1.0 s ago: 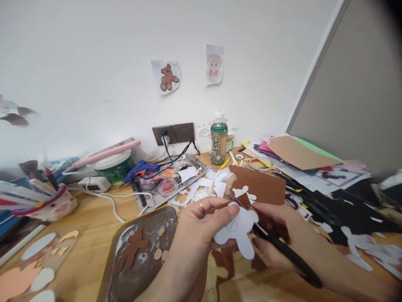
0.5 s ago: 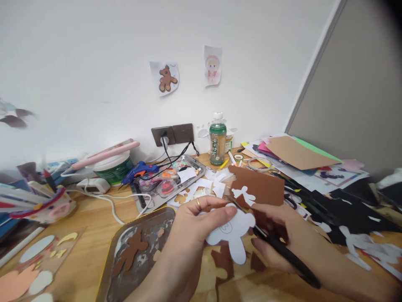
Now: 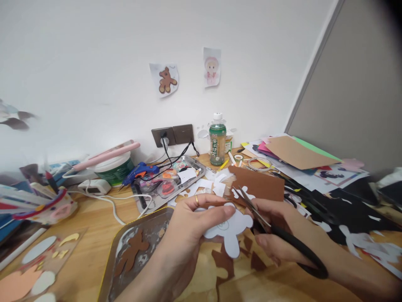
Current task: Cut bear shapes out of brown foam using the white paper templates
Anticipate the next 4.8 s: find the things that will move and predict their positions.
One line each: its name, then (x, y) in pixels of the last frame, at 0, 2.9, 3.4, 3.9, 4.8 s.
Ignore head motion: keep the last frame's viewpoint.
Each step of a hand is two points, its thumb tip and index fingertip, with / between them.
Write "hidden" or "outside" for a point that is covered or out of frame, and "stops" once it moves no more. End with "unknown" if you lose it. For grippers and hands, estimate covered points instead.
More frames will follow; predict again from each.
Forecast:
black-handled scissors: (266, 227) hidden hidden (267, 234) (267, 238)
white paper bear template with brown foam backing: (229, 226) (236, 234) (238, 233) (237, 228) (235, 232)
left hand: (238, 206)/(229, 206) (242, 211)/(227, 212) (242, 209)/(229, 214) (241, 208)/(232, 208) (240, 207)/(231, 211)

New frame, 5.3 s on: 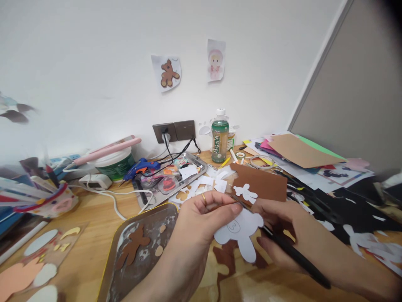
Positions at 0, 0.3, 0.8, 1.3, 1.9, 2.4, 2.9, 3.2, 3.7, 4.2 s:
black-handled scissors: (270, 234) (271, 235) (272, 231) (277, 220) (263, 225) (260, 237) (260, 238) (260, 237) (265, 235) (266, 235)
white paper bear template with brown foam backing: (239, 229) (239, 229) (233, 231) (235, 233) (220, 207) (218, 212) (220, 214) (220, 214) (219, 209) (216, 203)
left hand: (244, 204)/(236, 209) (245, 204)/(237, 208) (244, 207)/(235, 207) (251, 214)/(242, 207) (237, 200)/(229, 197) (241, 201)/(228, 199) (241, 200)/(229, 202) (241, 201)/(232, 198) (242, 202)/(235, 199) (241, 204)/(237, 194)
right hand: (256, 239)/(251, 239) (255, 240)/(250, 241) (265, 239)/(267, 245) (250, 225)/(251, 209) (242, 239)/(243, 221) (242, 260)/(234, 232) (238, 262)/(245, 235) (239, 255)/(244, 239) (243, 246)/(249, 240) (245, 246)/(256, 242)

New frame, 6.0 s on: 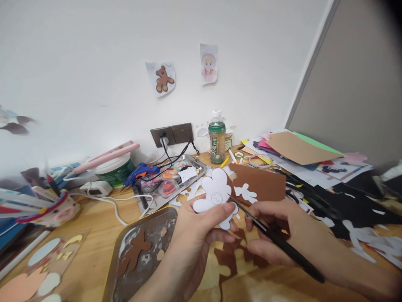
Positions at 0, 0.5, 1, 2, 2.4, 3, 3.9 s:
white paper bear template with brown foam backing: (217, 197) (218, 198) (219, 194) (222, 194) (221, 195) (225, 191) (231, 190)
left hand: (238, 203)/(231, 199) (240, 203)/(233, 198) (241, 204)/(232, 201) (241, 207)/(237, 208) (241, 209)/(236, 211) (240, 205)/(234, 206) (241, 204)/(236, 202)
right hand: (244, 247)/(252, 243) (245, 253)/(249, 242) (248, 249)/(251, 241) (244, 250)/(245, 239) (243, 250)/(242, 237) (245, 250)/(252, 242) (249, 250)/(249, 240)

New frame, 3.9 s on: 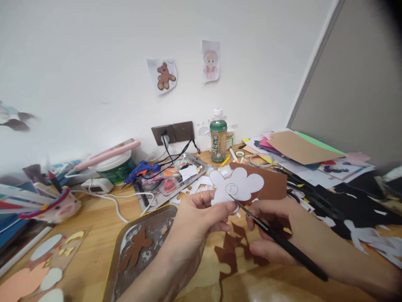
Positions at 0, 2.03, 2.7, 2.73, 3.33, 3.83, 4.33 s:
white paper bear template with brown foam backing: (233, 189) (241, 194) (241, 194) (241, 194) (242, 194) (241, 194) (233, 195)
left hand: (244, 203)/(238, 201) (240, 204)/(234, 214) (241, 203)/(236, 215) (240, 203)/(236, 215) (240, 204)/(235, 217) (242, 204)/(238, 214) (244, 209)/(242, 208)

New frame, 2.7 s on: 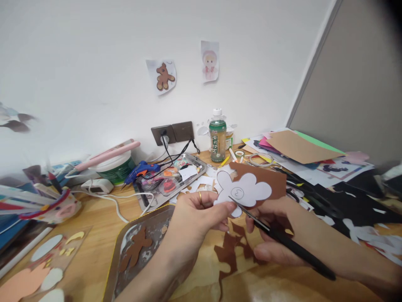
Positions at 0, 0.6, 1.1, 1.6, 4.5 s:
white paper bear template with brown foam backing: (239, 193) (240, 193) (239, 193) (232, 194) (236, 214)
left hand: (239, 202)/(235, 213) (239, 203)/(233, 215) (241, 203)/(236, 213) (243, 208)/(240, 207) (240, 200)/(235, 200)
right hand: (251, 246)/(257, 242) (250, 247)/(245, 234) (256, 245)/(248, 235) (249, 248)/(245, 237) (251, 238)/(244, 240)

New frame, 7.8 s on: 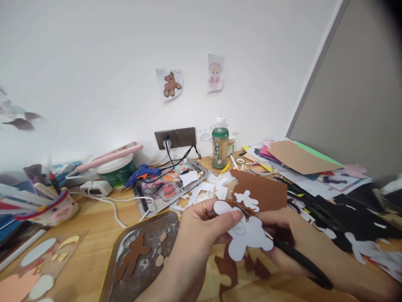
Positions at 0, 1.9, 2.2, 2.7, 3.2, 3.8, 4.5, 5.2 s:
white paper bear template with brown foam backing: (242, 228) (230, 219) (233, 227) (233, 226) (230, 220) (232, 225) stops

